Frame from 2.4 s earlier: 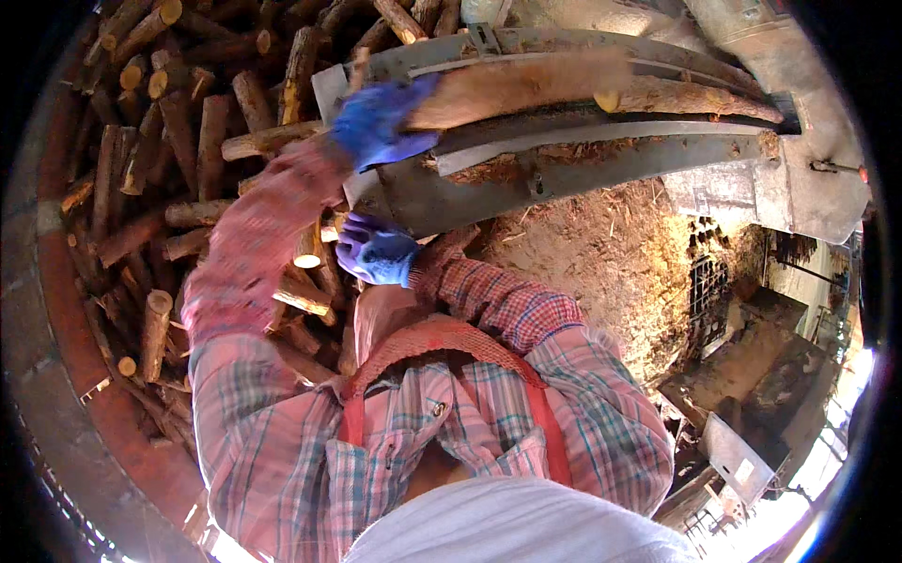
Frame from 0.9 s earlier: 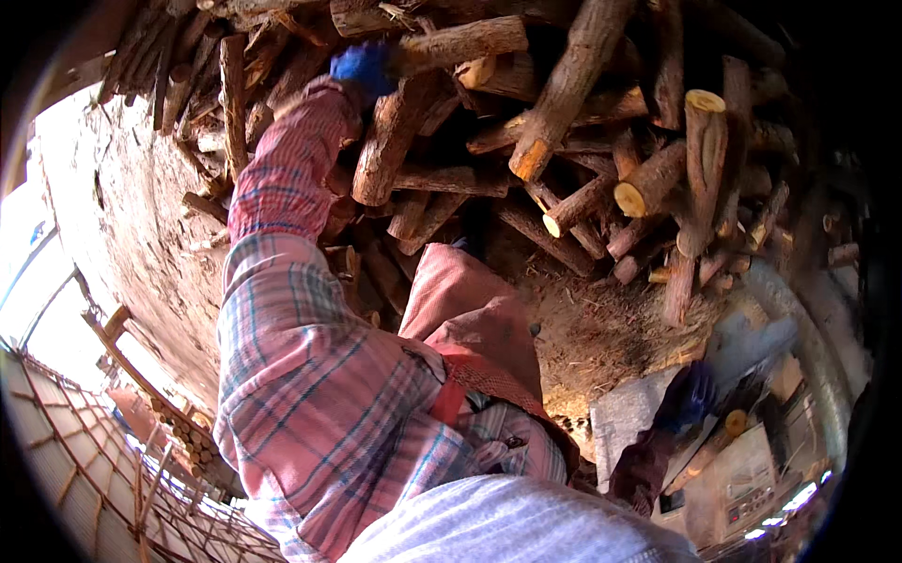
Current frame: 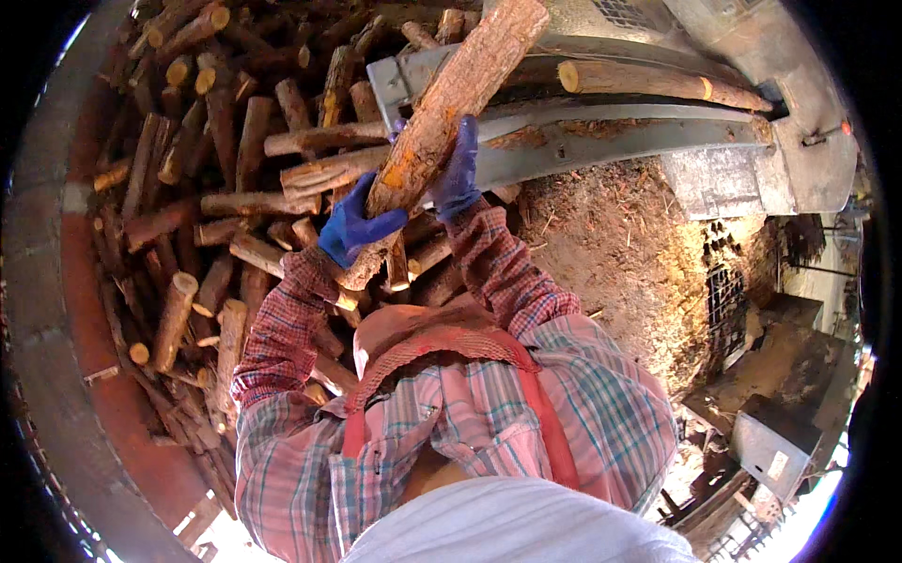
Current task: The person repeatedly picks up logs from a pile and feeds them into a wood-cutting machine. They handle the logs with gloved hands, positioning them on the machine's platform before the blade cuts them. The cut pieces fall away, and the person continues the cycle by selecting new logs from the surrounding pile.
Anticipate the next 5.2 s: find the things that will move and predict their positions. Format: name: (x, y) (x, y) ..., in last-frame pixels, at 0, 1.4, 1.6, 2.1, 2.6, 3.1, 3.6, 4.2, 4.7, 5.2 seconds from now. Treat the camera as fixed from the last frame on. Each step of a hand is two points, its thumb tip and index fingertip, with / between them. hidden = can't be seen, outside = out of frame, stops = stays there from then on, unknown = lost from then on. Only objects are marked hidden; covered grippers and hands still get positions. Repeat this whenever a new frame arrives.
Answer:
rough log with orange patches: (440, 124) (508, 115) (508, 115) (508, 115) (508, 115) (508, 115) (508, 115) hidden hidden hidden
thick reddish log: hidden (233, 360) (233, 360) (236, 348) (225, 329) (328, 151) (511, 86) (559, 92) stops
long thick tan log: (300, 268) (300, 268) (300, 268) (300, 268) (300, 268) (300, 268) (300, 268) (300, 268) (329, 276) (343, 288)
left hand: (403, 216)/(392, 173) (377, 395)/(380, 401) (291, 361)/(283, 369) (255, 339)/(230, 326) (235, 320)/(219, 302) (349, 274)/(303, 222) (414, 128)/(425, 74) (382, 275)/(375, 264) (318, 265)/(308, 270) (336, 270)/(323, 273)
right hand: (469, 116)/(426, 103) (404, 191)/(401, 182) (410, 184)/(405, 177) (438, 173)/(434, 167) (273, 318)/(257, 278) (344, 174)/(335, 155) (469, 164)/(476, 139) (434, 179)/(435, 170) (480, 154)/(480, 145) (487, 143)/(488, 132)

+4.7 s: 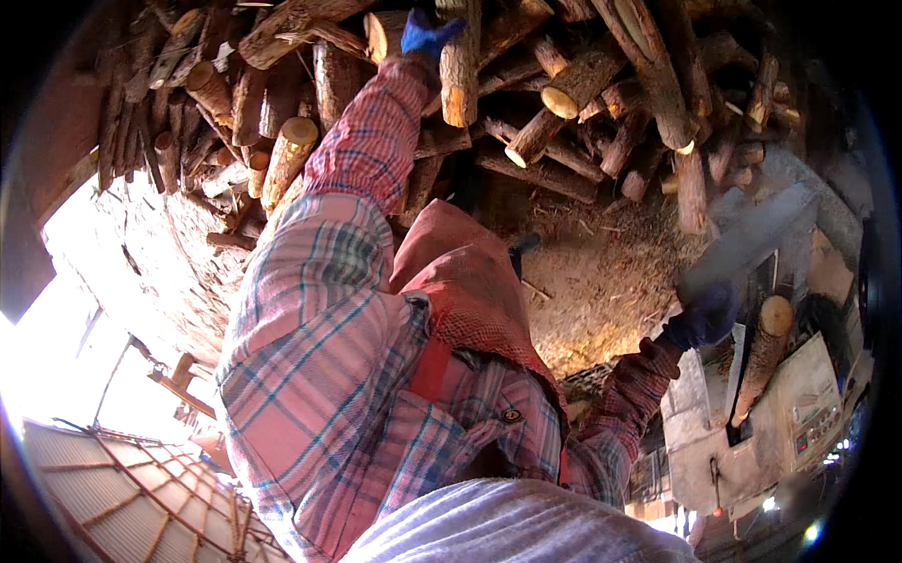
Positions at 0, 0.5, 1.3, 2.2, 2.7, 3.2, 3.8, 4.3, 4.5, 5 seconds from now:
long thick tan log: (459, 59) (458, 94) (735, 197) (755, 397) (755, 397) (755, 397) (755, 397) (755, 397) (755, 397) hidden
long grooved log: (647, 68) (647, 68) (647, 68) (647, 68) (647, 68) (716, 138) (701, 236) (812, 435) (782, 415) (782, 406)
left hand: (458, 25)/(438, 11) (479, 69)/(455, 44) (694, 361)/(767, 295) (655, 303)/(681, 276) (658, 148)/(654, 127) (723, 138)/(729, 134) (708, 244)/(692, 208) (798, 428)/(834, 432) (775, 390)/(797, 410) (818, 341)/(827, 309)
right hand: (719, 291)/(727, 287) (731, 314)/(742, 310) (756, 351)/(778, 290) (727, 325)/(728, 311) (746, 323)/(753, 317) (738, 387)/(748, 382) (746, 371)/(758, 376) (751, 368)/(761, 373) (741, 374)/(758, 384) (748, 368)/(757, 367)

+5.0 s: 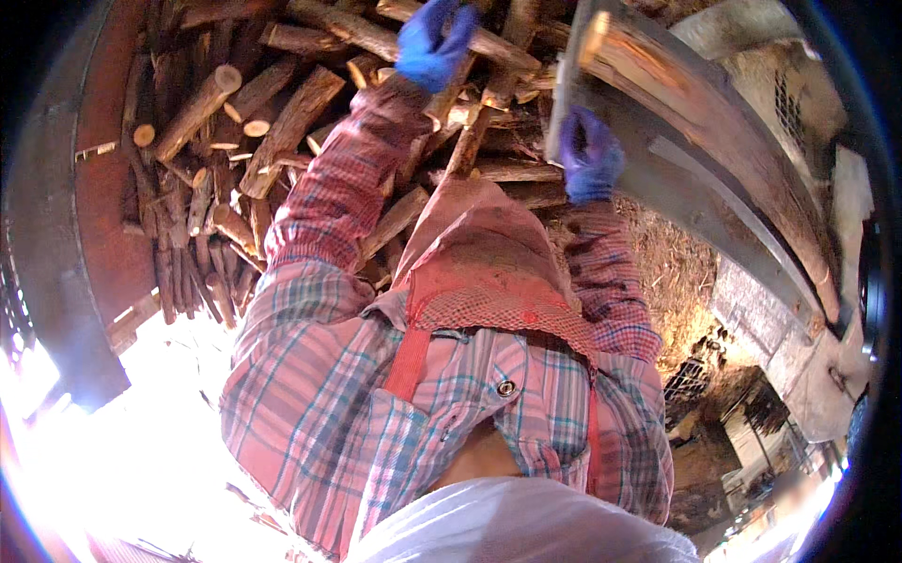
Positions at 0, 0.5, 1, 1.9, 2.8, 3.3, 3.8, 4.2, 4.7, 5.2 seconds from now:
long smooth brown log: (476, 38) (476, 38) (459, 48) (488, 40) (774, 177) stops
rough log with yellow scars: (439, 82) (439, 82) (439, 82) (439, 82) (439, 82) (455, 80) (421, 110) (448, 94) (754, 211) (683, 190)
left hand: (475, 21)/(468, 8) (425, 80)/(417, 64) (455, 50)/(469, 33) (493, 75)/(508, 17) (474, 131)/(469, 115) (445, 111)/(437, 100) (390, 155)/(404, 138) (387, 226)/(369, 156) (677, 280)/(713, 208) (617, 238)/(624, 191)
right hand: (566, 121)/(572, 111) (579, 126)/(584, 113) (581, 145)/(586, 133) (544, 115)/(553, 102) (560, 113)/(569, 101) (565, 118)/(570, 104) (562, 116)/(570, 103) (441, 126)/(453, 96) (808, 247)/(803, 192) (731, 205)/(701, 171)

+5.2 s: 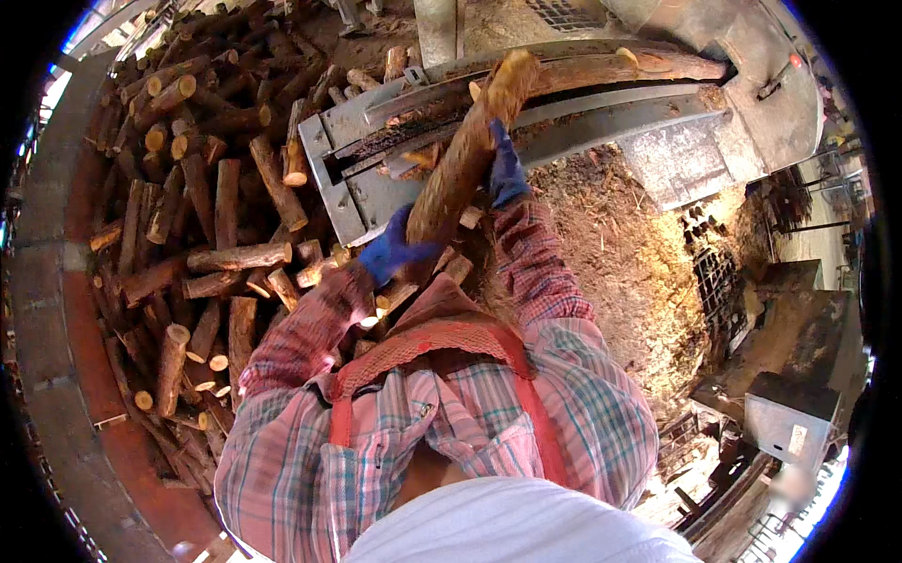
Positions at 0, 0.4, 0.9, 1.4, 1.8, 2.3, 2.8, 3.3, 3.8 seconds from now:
rough log with yellow scars: (464, 162) (376, 114) (481, 103) (471, 108) stops
slightly bent pale log: (285, 290) (285, 290) (285, 290) (285, 290) (285, 290) (287, 301) (281, 307) (265, 350) (297, 164)
left hand: (433, 240)/(426, 208) (368, 177)/(358, 133) (423, 141)/(416, 99) (341, 331)/(336, 331) (433, 436)/(434, 439) (326, 307)/(319, 311) (321, 311)/(303, 306) (307, 376)/(295, 354) (326, 235)/(302, 199)
right hand: (499, 127)/(474, 136) (397, 100)/(390, 83) (451, 202)/(454, 174) (352, 244)/(342, 238) (358, 238)/(350, 229) (366, 234)/(359, 229) (354, 236)/(347, 232) (294, 322)/(297, 338) (319, 165)/(331, 127)

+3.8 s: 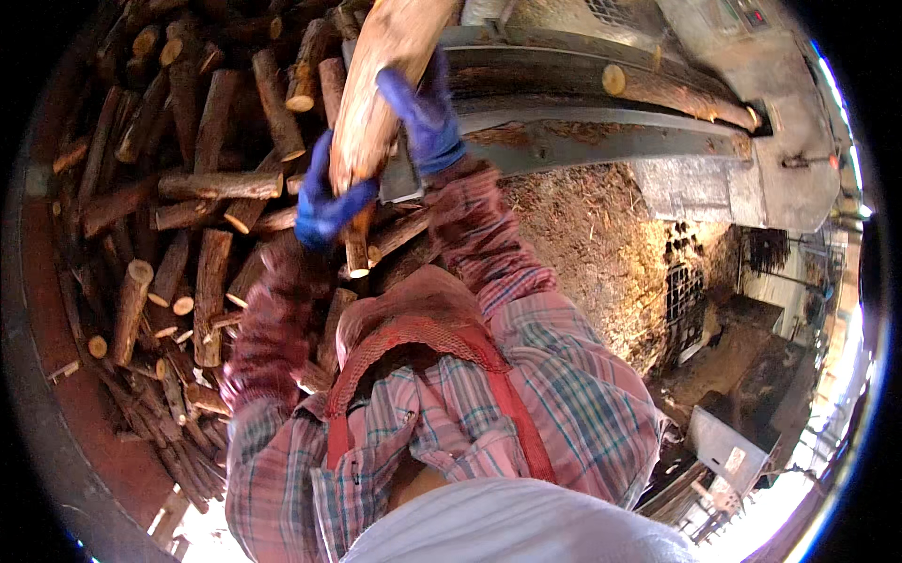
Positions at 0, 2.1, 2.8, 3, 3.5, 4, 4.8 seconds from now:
slightly bent pale log: (385, 82) (532, 71) hidden hidden hidden hidden hidden
long gray-brown log: (221, 184) (252, 239) (538, 80) (553, 76) (601, 81) stops
reddish log with peeling bark: (314, 213) (314, 213) (314, 213) (314, 213) (314, 213) (313, 218) (250, 227)
left hand: (371, 187)/(344, 129) (248, 241)/(250, 227) (496, 101)/(514, 54) (498, 94)/(503, 49) (286, 257)/(285, 254) (311, 205)/(314, 223) (257, 290)/(260, 264)
right hand: (400, 92)/(424, 46) (405, 173)/(406, 156) (351, 196)/(353, 167) (357, 190)/(363, 156) (373, 173)/(369, 155) (406, 169)/(406, 154) (374, 167)/(372, 156)

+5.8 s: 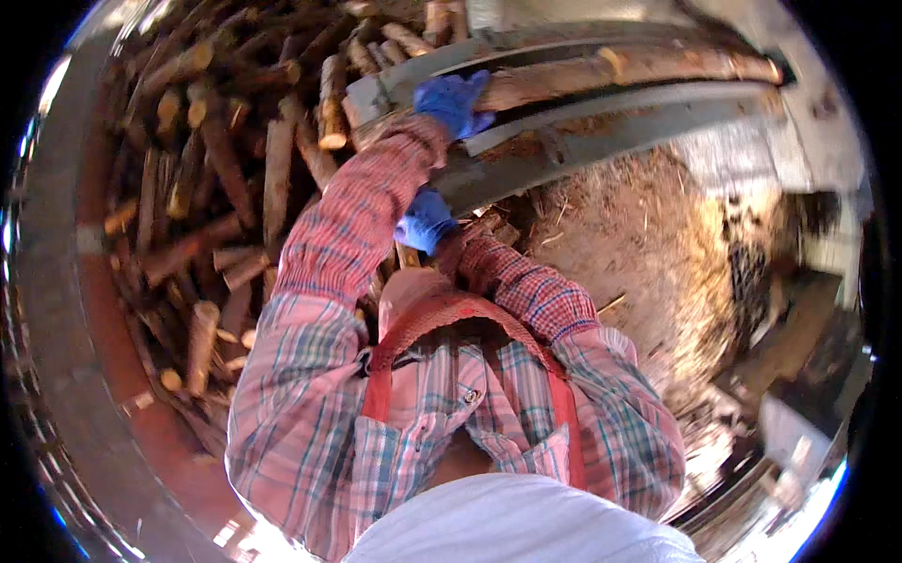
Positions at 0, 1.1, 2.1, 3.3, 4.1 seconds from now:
reddish log with peeling bark: (514, 87) (671, 54) (671, 54) (671, 54) hidden
slim brown log: (415, 252) (415, 252) (371, 295) (520, 89) (506, 85)
left hand: (496, 117)/(488, 73) (413, 291)/(403, 295) (383, 336)/(381, 316) (436, 132)/(435, 86) (411, 373)/(413, 373)
right hand: (390, 221)/(395, 213) (418, 188)/(421, 174) (405, 201)/(400, 190) (549, 213)/(555, 190) (382, 240)/(369, 226)

